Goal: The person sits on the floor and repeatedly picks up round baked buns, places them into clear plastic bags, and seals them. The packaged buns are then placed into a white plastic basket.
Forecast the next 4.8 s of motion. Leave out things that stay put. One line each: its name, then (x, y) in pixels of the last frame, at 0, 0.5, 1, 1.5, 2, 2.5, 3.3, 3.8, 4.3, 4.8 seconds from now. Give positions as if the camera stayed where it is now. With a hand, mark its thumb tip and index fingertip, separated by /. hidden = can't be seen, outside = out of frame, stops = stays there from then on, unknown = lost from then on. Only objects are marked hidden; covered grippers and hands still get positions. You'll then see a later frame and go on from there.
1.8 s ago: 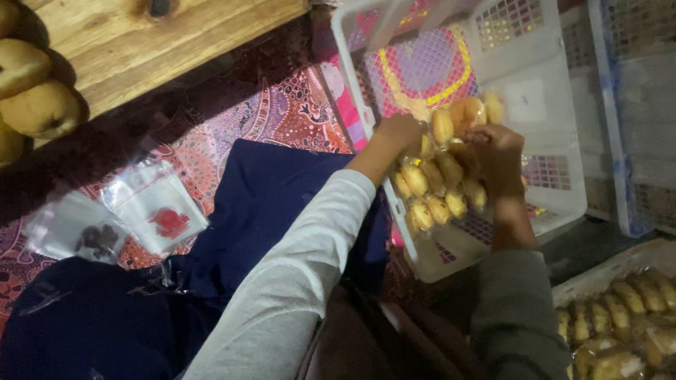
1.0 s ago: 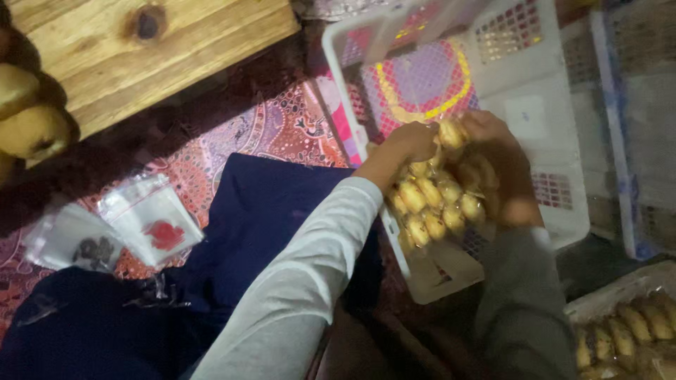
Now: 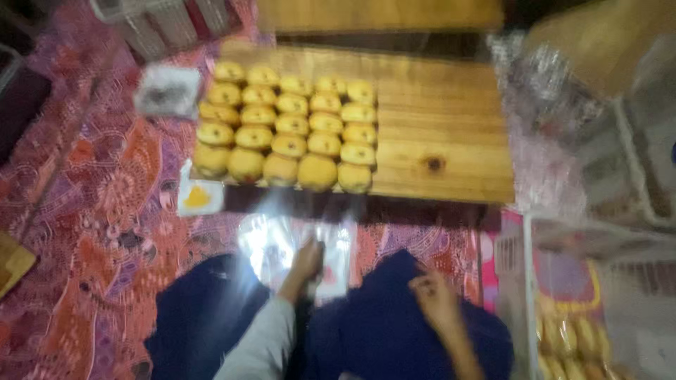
round golden bun: (317, 172) (317, 172) (317, 172) (317, 172) (334, 150) (323, 176) (277, 193) (234, 315) (233, 309) (256, 300)
clear bag with red logo: (331, 264) (334, 232) (332, 227) (346, 216) (262, 209) (240, 202) (277, 200) (229, 305) (227, 307) (254, 297)
left hand: (324, 243)/(322, 246) (331, 234)/(331, 230) (320, 210)/(310, 193) (336, 236)/(338, 229) (242, 193)/(239, 183) (210, 193)/(228, 182) (301, 239)/(298, 230) (206, 281)/(214, 277) (202, 293)/(208, 286) (216, 283)/(229, 277)
right hand: (418, 283)/(420, 265) (349, 221)/(361, 202) (339, 219)/(337, 214) (343, 226)/(344, 204) (322, 169)/(354, 152) (309, 187)/(341, 169) (281, 216)/(291, 183) (237, 291)/(239, 288) (275, 265)/(273, 261) (268, 272)/(260, 275)

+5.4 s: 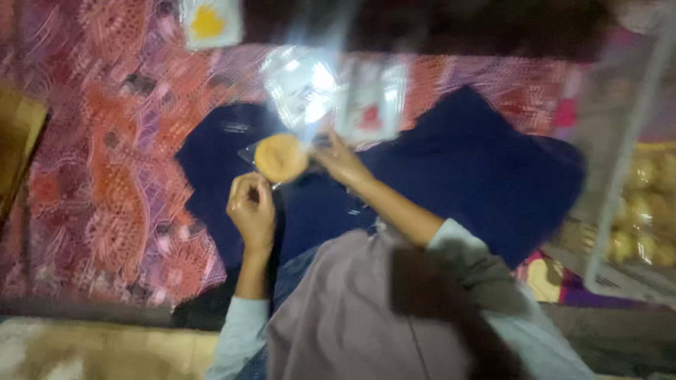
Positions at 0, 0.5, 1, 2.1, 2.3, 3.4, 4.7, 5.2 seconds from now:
round golden bun: (281, 157) outside hidden hidden hidden hidden hidden hidden
round golden bun: outside outside outside outside outside (316, 32) (210, 170) (235, 184)
clear bag with red logo: (281, 157) outside hidden hidden hidden hidden hidden hidden
clear bag with dark logo: hidden (274, 93) (273, 87) (286, 78) (324, 45) (316, 36) (213, 161) (237, 176)
left hand: (264, 180)/(265, 185) (276, 88)/(263, 79) (267, 89)/(261, 82) (285, 61)/(269, 43) (325, 90)/(309, 64) (332, 91)/(295, 39) (216, 173)/(201, 157) (214, 167)/(227, 162)
right hand: (311, 152)/(314, 145) outside unknown

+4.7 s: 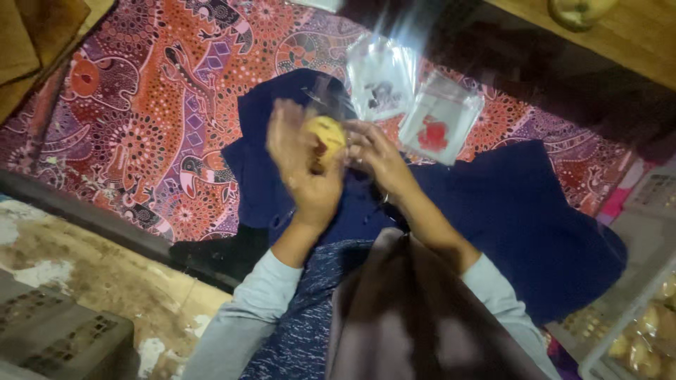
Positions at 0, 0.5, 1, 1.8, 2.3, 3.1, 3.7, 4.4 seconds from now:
round golden bun: (324, 141) (321, 159) (330, 128) (504, 134) stops
round golden bun: (581, 8) (581, 8) (581, 8) (581, 8) (581, 8) outside (604, 18) outside
clear bag with dark logo: (326, 132) (324, 151) (331, 127) (505, 134) stops
clear bag with dark logo: (380, 79) (380, 79) (380, 79) (376, 66) (418, 65) (446, 39) (436, 7) (447, 85)
left hand: (323, 145)/(309, 122) (292, 131)/(304, 130) (300, 132)/(302, 142) (383, 72)/(385, 72) (406, 54)/(405, 26) (417, 22)/outside (397, 15)/(395, 17) (446, 91)/(447, 67)
right hand: (359, 157)/(355, 130) (337, 130)/(334, 128) (369, 129)/(369, 127) (449, 80)/(465, 62) (450, 78)/(463, 51) (541, 3)/outside (556, 46)/(628, 25) (466, 104)/(464, 87)

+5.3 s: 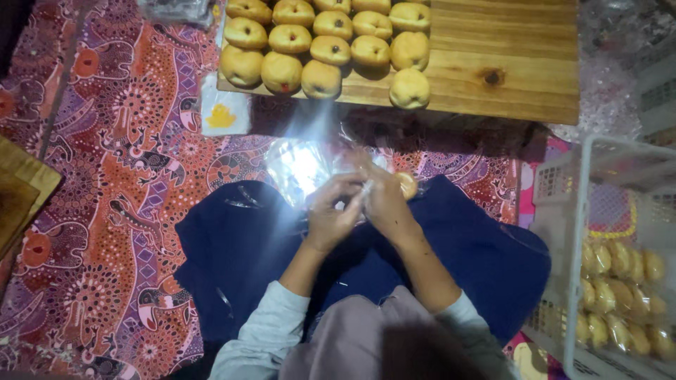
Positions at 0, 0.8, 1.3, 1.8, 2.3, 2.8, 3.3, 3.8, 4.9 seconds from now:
round golden bun: (410, 89) (361, 148) (335, 170) (322, 174) (338, 179) (325, 159) (276, 216) (248, 264) (266, 249)
clear bag with dark logo: (357, 169) (297, 150) (289, 154) (287, 154) (299, 158) (325, 161) (282, 215) (249, 254) (270, 241)
left hand: (356, 193)/(353, 186) (277, 143)/(283, 141) (258, 149)/(274, 132) (263, 158)/(278, 134) (273, 168)/(290, 144) (349, 205)/(312, 183) (285, 227)/(286, 218) (247, 242)/(251, 235) (262, 240)/(267, 234)
right hand: (357, 180)/(352, 150) (364, 166)/(385, 140) (337, 191)/(352, 158) (335, 197)/(355, 164) (344, 199)/(361, 166) (330, 178)/(345, 145) (310, 224)/(303, 213) (267, 245)/(264, 235) (285, 205)/(281, 189)

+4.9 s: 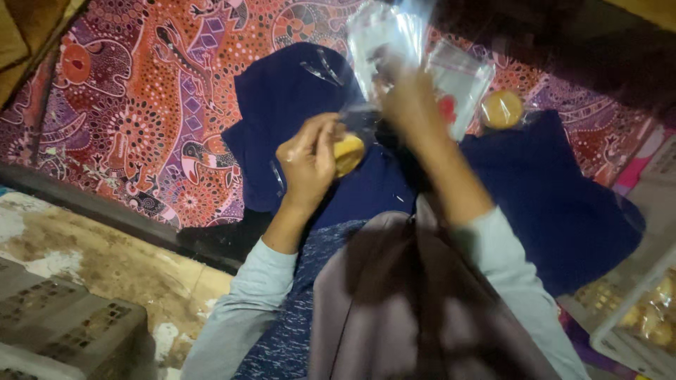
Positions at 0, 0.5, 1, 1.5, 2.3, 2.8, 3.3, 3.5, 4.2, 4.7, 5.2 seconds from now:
round golden bun: (346, 154) (337, 151) (338, 147) (324, 108) (542, 145) stops
round golden bun: outside outside outside outside outside outside outside outside outside (368, 73) (315, 111)
clear bag with dark logo: (352, 142) (337, 147) (336, 136) (323, 109) (542, 144) stops
clear bag with dark logo: (384, 44) (384, 44) (384, 44) (384, 44) (393, 44) (435, 14) (495, 0) outside outside (365, 88) (320, 120)
left hand: (325, 124)/(331, 118) (322, 124)/(325, 113) (286, 115)/(283, 101) (290, 122)/(294, 137) (383, 53)/(381, 45) (398, 19)/outside (455, 33)/outside (434, 2)/outside (449, 45)/(430, 7) (333, 106)/(340, 100) (311, 112)/(313, 102)
right hand: (363, 84)/(365, 59) (357, 104)/(357, 81) (355, 127)/(345, 109) (362, 101)/(365, 110) (498, 86)/(528, 67) (446, 43)/(446, 20) (441, 79)/(447, 65) outside (435, 36)/outside (378, 103)/(373, 89) (327, 100)/(320, 80)

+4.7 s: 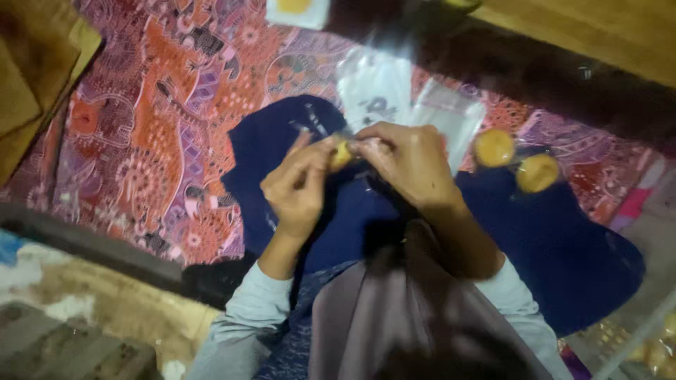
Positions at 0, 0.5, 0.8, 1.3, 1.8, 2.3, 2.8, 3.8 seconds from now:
round golden bun: (537, 172) (537, 172) (537, 172) (537, 172) (537, 172) (528, 161) (519, 150) (546, 174)
round golden bun: (339, 154) (319, 184) (317, 152) (334, 163) (394, 142) (486, 129) outside hidden
clear bag with dark logo: (537, 172) (537, 172) (537, 172) (537, 172) (537, 172) (528, 160) (519, 149) (544, 173)
clear bag with dark logo: (344, 151) (309, 180) (309, 144) (332, 159) (404, 144) (500, 130) outside hidden
left hand: (323, 154)/(329, 148) (303, 159)/(304, 149) (301, 156)/(305, 140) (298, 151)/(305, 153) (370, 152)/(366, 157) (493, 129)/(470, 128) (527, 163)/(512, 131) (541, 178)/(543, 162)
right hand: (366, 148)/(360, 134) (316, 150)/(308, 133) (352, 154)/(344, 123) (359, 135)/(346, 135) (408, 149)/(411, 134) (502, 136)/(522, 112) outside (652, 228)/outside

